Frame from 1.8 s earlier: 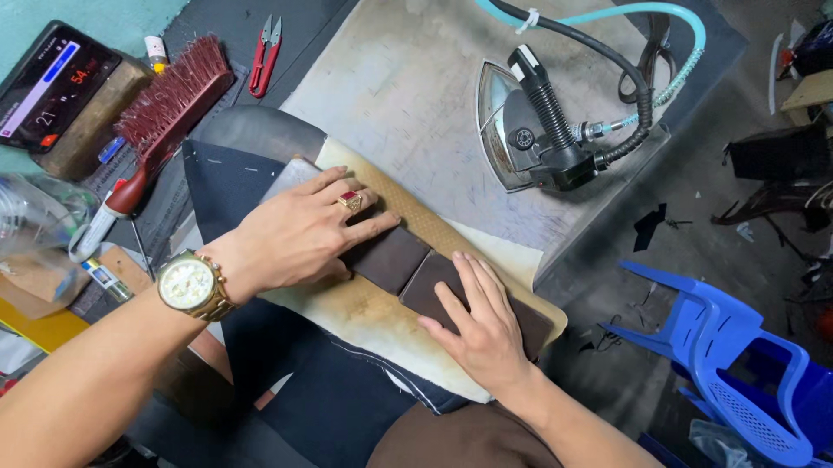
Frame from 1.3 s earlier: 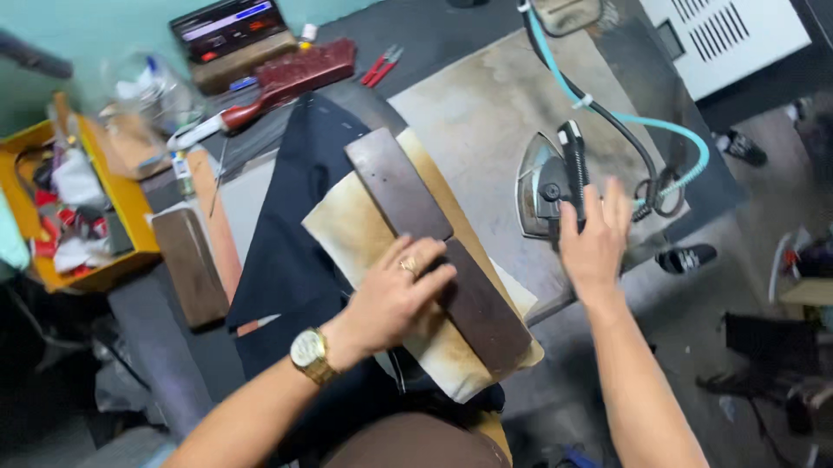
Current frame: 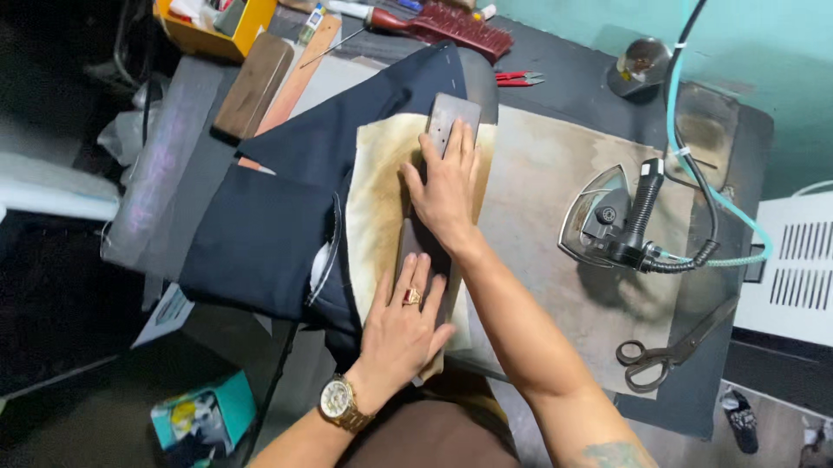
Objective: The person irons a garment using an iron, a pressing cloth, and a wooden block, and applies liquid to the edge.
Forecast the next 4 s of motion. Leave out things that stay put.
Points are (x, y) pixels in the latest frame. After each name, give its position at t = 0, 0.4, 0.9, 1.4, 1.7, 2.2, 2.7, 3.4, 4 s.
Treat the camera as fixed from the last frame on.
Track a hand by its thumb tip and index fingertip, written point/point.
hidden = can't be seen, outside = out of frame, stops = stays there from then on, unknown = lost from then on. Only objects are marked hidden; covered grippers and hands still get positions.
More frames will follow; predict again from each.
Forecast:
dark wooden block with small holes: (448, 156) (464, 165) (454, 165) (455, 173) (461, 174) (460, 177) (463, 184) (461, 184) (530, 102)
plain dark wooden block: (422, 276) (425, 296) (442, 302) (492, 297) (506, 311) (490, 309) (492, 311) stops
scorched beige pressing cloth: (404, 234) (404, 234) (423, 255) (463, 256) stops
gray padded pressing board: (440, 208) (440, 208) (450, 224) (481, 214) stops
left hand: (453, 323)/(442, 274) (420, 256)/(440, 233) (431, 197)/(479, 201) (429, 214)/(481, 200) (433, 213)/(489, 200) (434, 204)/(491, 194) (435, 222)/(494, 216) (434, 221)/(493, 216) (504, 143)/(557, 133)
right hand: (405, 164)/(420, 134) (454, 270)/(478, 233) (485, 309)/(460, 312) (448, 287)/(490, 270) (471, 293)/(502, 285) (454, 289)/(481, 279) (454, 290)/(480, 284) stops

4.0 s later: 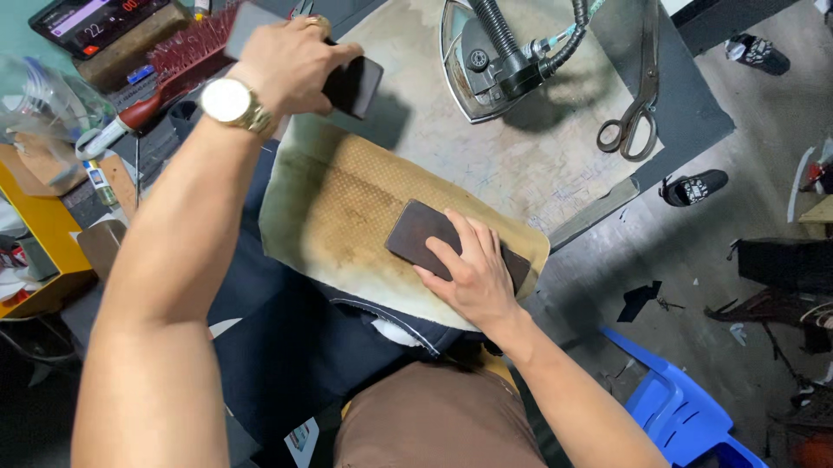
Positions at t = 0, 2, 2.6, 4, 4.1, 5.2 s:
dark wooden block with small holes: (306, 60) (346, 89) stops
plain dark wooden block: (457, 251) (525, 189) stops
scorched beige pressing cloth: (384, 218) (81, 154) (84, 166) (208, 423) (203, 349) (299, 281)
left hand: (328, 115)/(356, 56) (17, 240)/(27, 223) outside/(22, 265) outside/(46, 407) (30, 370)/(83, 338) (131, 230)/(159, 210)
right hand: (418, 266)/(431, 245) (528, 211)/(526, 201) (465, 217)/(458, 215) outside/(247, 384) (299, 407)/(300, 323) (426, 291)/(422, 281)

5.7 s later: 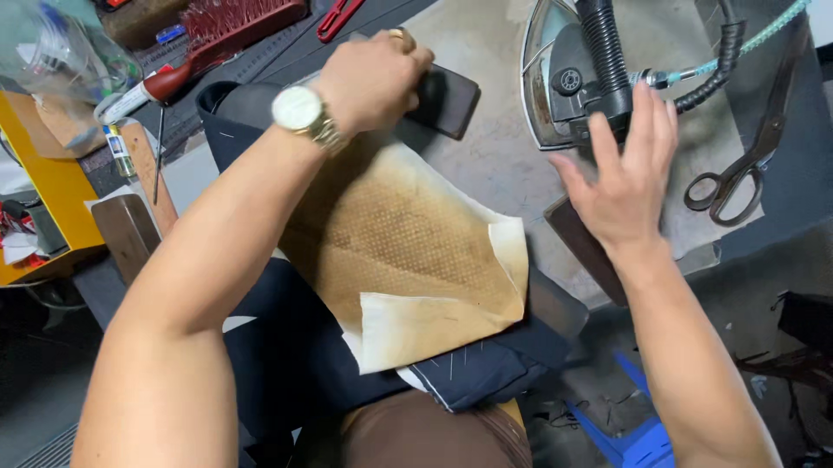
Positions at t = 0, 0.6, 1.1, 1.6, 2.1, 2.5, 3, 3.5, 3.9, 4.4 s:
steam iron with black handle: (582, 81) (595, 102) (391, 231) (454, 272) (375, 222) (416, 248) (548, 87) (621, 78) (627, 82) (627, 82)
dark wooden block with small holes: (414, 91) (270, 26) (218, 255) (195, 299) (228, 301) (228, 310) (427, 251) (385, 210) (373, 199) (358, 200)
plain dark wooden block: (592, 250) (592, 250) (592, 250) (592, 250) (592, 250) (592, 250) (592, 250) (592, 250) (592, 250) (650, 304)
scorched beige pressing cloth: (406, 254) (406, 254) (406, 254) (406, 254) (406, 254) (406, 254) (406, 254) (406, 254) (406, 254) (352, 203)
left hand: (403, 107)/(420, 60) (302, 84)/outside (247, 283)/(174, 238) (230, 319)/(160, 281) (257, 324)/(193, 277) (259, 333)/(197, 288) (407, 261)/(454, 219) (366, 222)/(420, 187) (339, 217)/(403, 177) (405, 323)/(391, 298)
right hand: (554, 152)/(596, 130) (571, 44)/(580, 52) (342, 210)/(402, 203) (419, 257)/(476, 258) (328, 199)/(391, 189) (389, 239)/(443, 220) (531, 7)/(578, 29) (626, 45)/(644, 21) (589, 211)/(608, 191) (616, 300)/(652, 276)

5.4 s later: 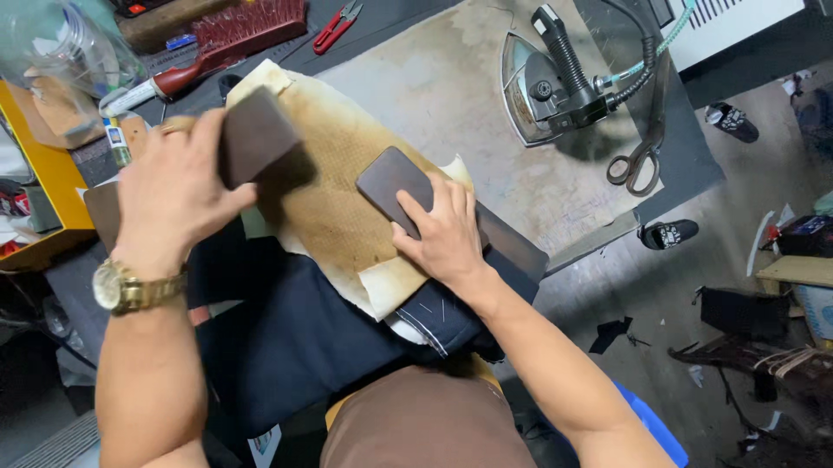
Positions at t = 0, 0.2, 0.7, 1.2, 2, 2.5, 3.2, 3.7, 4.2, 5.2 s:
dark wooden block with small holes: (234, 153) (158, 228) (129, 238) (129, 238) (160, 238) (214, 178) (317, 148) (416, 186) (421, 106) outside
plain dark wooden block: (414, 204) (411, 201) (359, 159) (447, 120) (386, 167) (380, 165) (454, 227) (566, 212) (552, 215) (552, 215)
scorched beige pressing cloth: (349, 189) (349, 189) (349, 189) (304, 129) (251, 55) stops
navy jacket with white basting stitches: (319, 306) (319, 306) (319, 306) (319, 306) (319, 306) (319, 306) (319, 306) (319, 306) (319, 306) (362, 438)
left hand: (257, 190)/(221, 120) (196, 244)/(144, 206) (266, 223)/(251, 210) (231, 74)/(230, 94) (215, 241)/(178, 204) (250, 199)/(200, 162) (345, 173)/(330, 124) (400, 235)/(437, 209) (409, 120)/(385, 110) outside
right hand: (399, 223)/(404, 196) (395, 222)/(400, 194) (343, 184)/(349, 153) (426, 149)/(441, 119) (368, 194)/(378, 167) (365, 195)/(374, 165) (437, 253)/(449, 228) (549, 220)/(563, 207) (557, 256)/(553, 245) outside

